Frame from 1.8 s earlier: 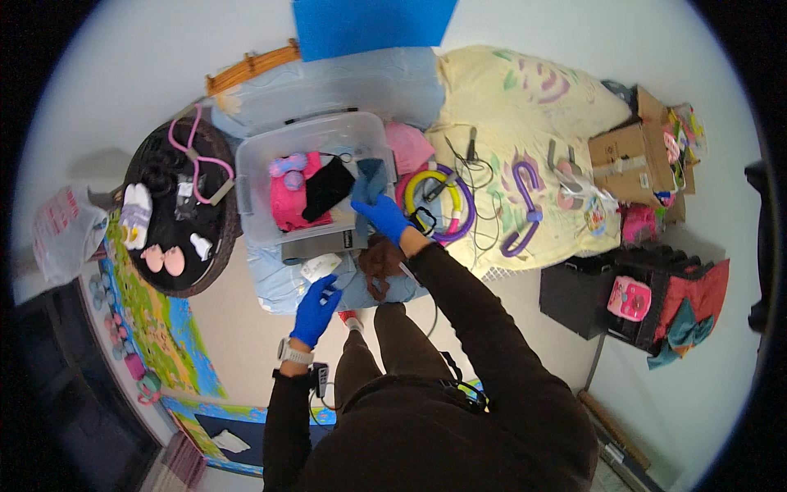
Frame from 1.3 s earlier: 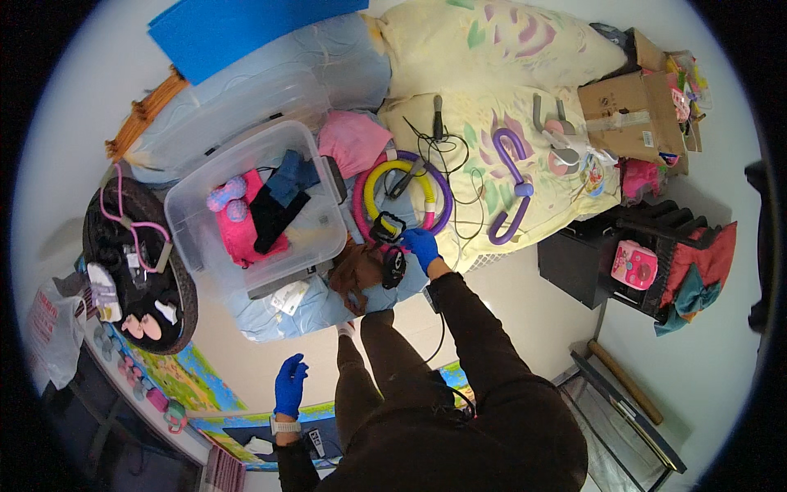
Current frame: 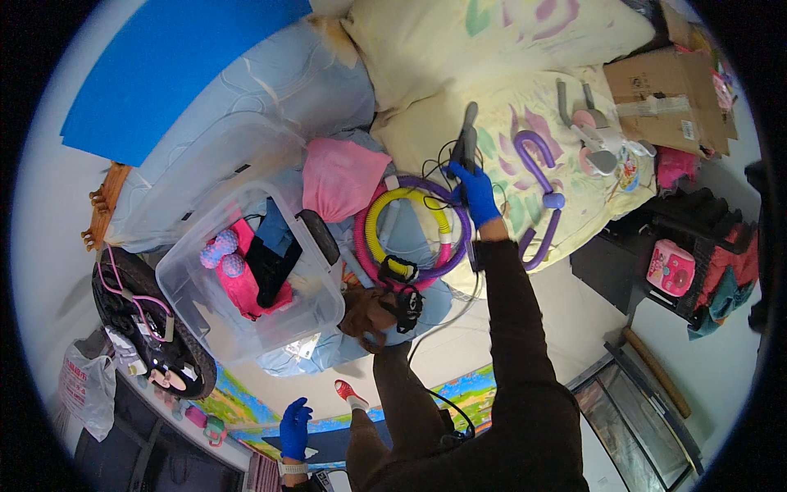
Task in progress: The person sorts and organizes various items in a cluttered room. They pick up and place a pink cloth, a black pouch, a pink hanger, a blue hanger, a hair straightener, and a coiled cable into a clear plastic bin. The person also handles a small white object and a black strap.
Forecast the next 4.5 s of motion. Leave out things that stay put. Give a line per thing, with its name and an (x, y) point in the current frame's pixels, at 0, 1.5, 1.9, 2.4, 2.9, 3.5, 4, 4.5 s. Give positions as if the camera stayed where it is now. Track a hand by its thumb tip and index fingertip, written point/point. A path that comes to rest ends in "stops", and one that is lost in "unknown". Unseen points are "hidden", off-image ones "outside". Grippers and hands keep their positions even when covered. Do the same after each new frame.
black jump rope with gray handles: (464, 154) outside outside outside outside outside outside outside
left hand: (305, 411)/(304, 400) outside outside outside (209, 445)/(210, 441) (259, 440)/(252, 426) outside outside

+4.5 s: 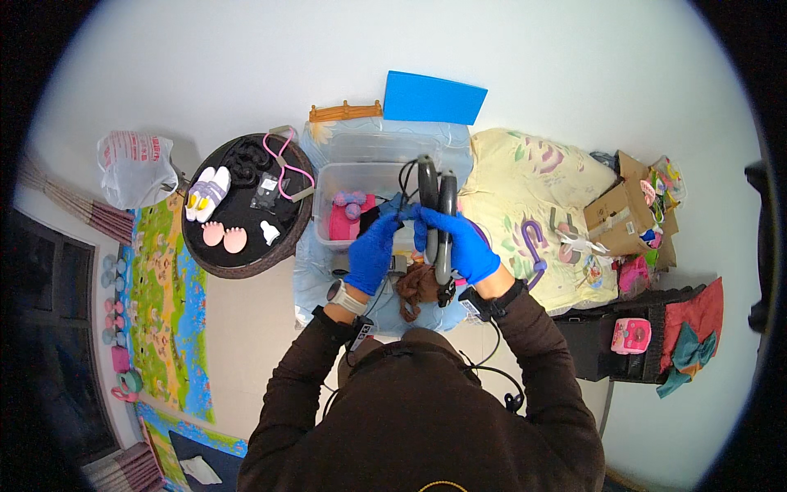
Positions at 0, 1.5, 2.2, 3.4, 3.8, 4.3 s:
black jump rope with gray handles: (435, 215) (415, 192) (404, 229) (387, 254) (409, 242) (411, 270)
left hand: (392, 229)/(394, 216) (406, 242)/(385, 206) (370, 241)/(375, 237) (382, 223)/(393, 212) (393, 228)/(400, 218) (404, 217)/(410, 210)
right hand: (426, 215)/(415, 215) (407, 194)/(393, 190) (424, 237)/(418, 228) (426, 234)/(418, 231) (438, 233)/(433, 228) (444, 251)/(435, 245)

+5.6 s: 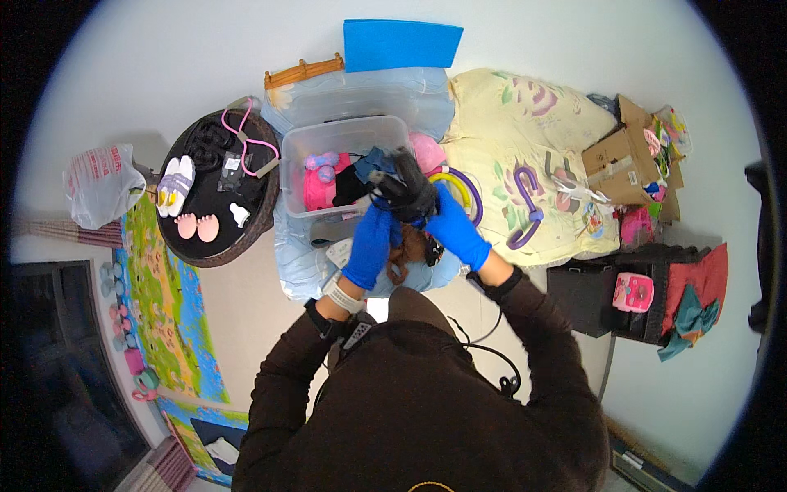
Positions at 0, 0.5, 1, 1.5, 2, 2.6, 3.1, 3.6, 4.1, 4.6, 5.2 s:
black jump rope with gray handles: (407, 193) (416, 199) (420, 192) (469, 214) (440, 208) (362, 247) (368, 257) (368, 264) (370, 271) (368, 271) (363, 272)
black drawstring pouch: (350, 184) (350, 184) (350, 184) (350, 200) (349, 188) (354, 222) (327, 232) (338, 226) (329, 221) (333, 237) (345, 253)
left hand: (390, 217)/(393, 202) (419, 218)/(415, 210) (417, 220)/(408, 196) (338, 210)/(333, 206) (337, 176)/(332, 163) (331, 215)/(334, 205) (328, 244)/(339, 228) (340, 265)/(343, 228) (343, 275)/(370, 252) (346, 279)/(358, 248) (353, 283)/(359, 250)
right hand: (415, 214)/(421, 177) (423, 208)/(435, 179) (412, 193)/(412, 189) (463, 212)/(461, 211) (439, 206)/(434, 205) (355, 247)/(344, 238) (363, 259)/(358, 249) (361, 260)/(356, 242) (359, 259)/(357, 248) (370, 267)/(364, 257) (370, 269)/(365, 260)

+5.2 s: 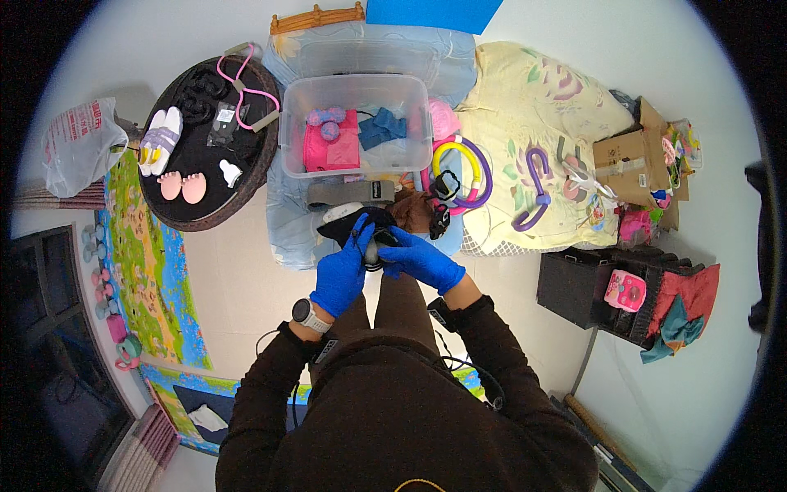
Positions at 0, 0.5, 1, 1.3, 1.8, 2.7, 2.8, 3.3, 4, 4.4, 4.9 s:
black drawstring pouch: (353, 225) (334, 205) (353, 212) (371, 242) (362, 262) (385, 193) stops
bunch of pink, yellow and purple hoops: (457, 173) (457, 173) (457, 173) (457, 173) (457, 173) (457, 173) (457, 173) (452, 178) (536, 158) (532, 142) (516, 139)
left hand: (362, 260)/(373, 225) (370, 264)/(378, 225) (377, 268)/(392, 234) (384, 281)/(399, 248) (372, 278)/(388, 243) (356, 207)/(343, 191) (350, 212)/(339, 200) (345, 200)/(340, 191) (384, 216)/(385, 213) (386, 228)/(388, 225) (408, 198)/(398, 194)
right hand: (384, 248)/(376, 235) (379, 249)/(373, 225) (384, 244)/(382, 217) (374, 263)/(365, 251) (369, 276)/(367, 265) (475, 225)/(485, 221) (477, 212)/(491, 208) (459, 169)/(465, 158) (557, 176)/(555, 171) (515, 159)/(528, 156) (435, 175)/(433, 174)

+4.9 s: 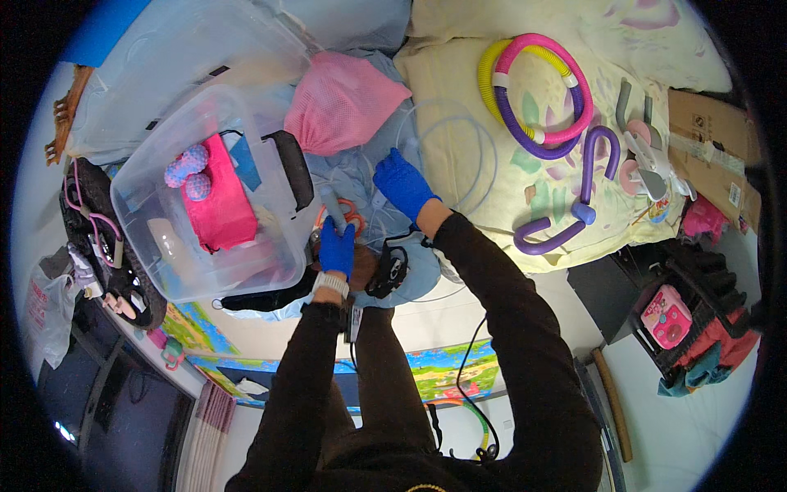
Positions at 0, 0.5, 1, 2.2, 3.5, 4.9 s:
light blue jump rope: (363, 194) (448, 257) outside outside outside outside
left hand: (348, 226)/(337, 217) (373, 267)/(374, 248) unknown
right hand: (385, 181)/(383, 178) (515, 246)/(512, 235) outside/(629, 487) outside outside outside

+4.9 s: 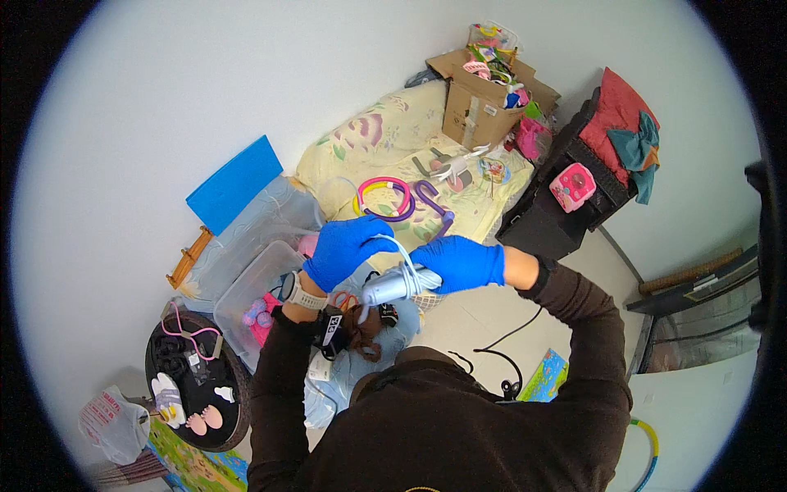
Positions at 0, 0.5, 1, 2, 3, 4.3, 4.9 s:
light blue jump rope: (401, 283) (399, 286) (392, 285) (367, 193) (346, 229) (353, 313) (343, 261)
left hand: (384, 245)/(388, 238) (375, 245)/(383, 237) (367, 259)/(373, 250) (376, 250)/(384, 240) (367, 278)/(361, 268) (353, 276)/(362, 265) (357, 273)/(354, 260)
right hand: (432, 279)/(416, 256) (430, 277)/(409, 256) (424, 286)/(404, 270) (368, 220)/(365, 211) (358, 257)/(350, 249) (391, 324)/(365, 314) (358, 268)/(348, 286)

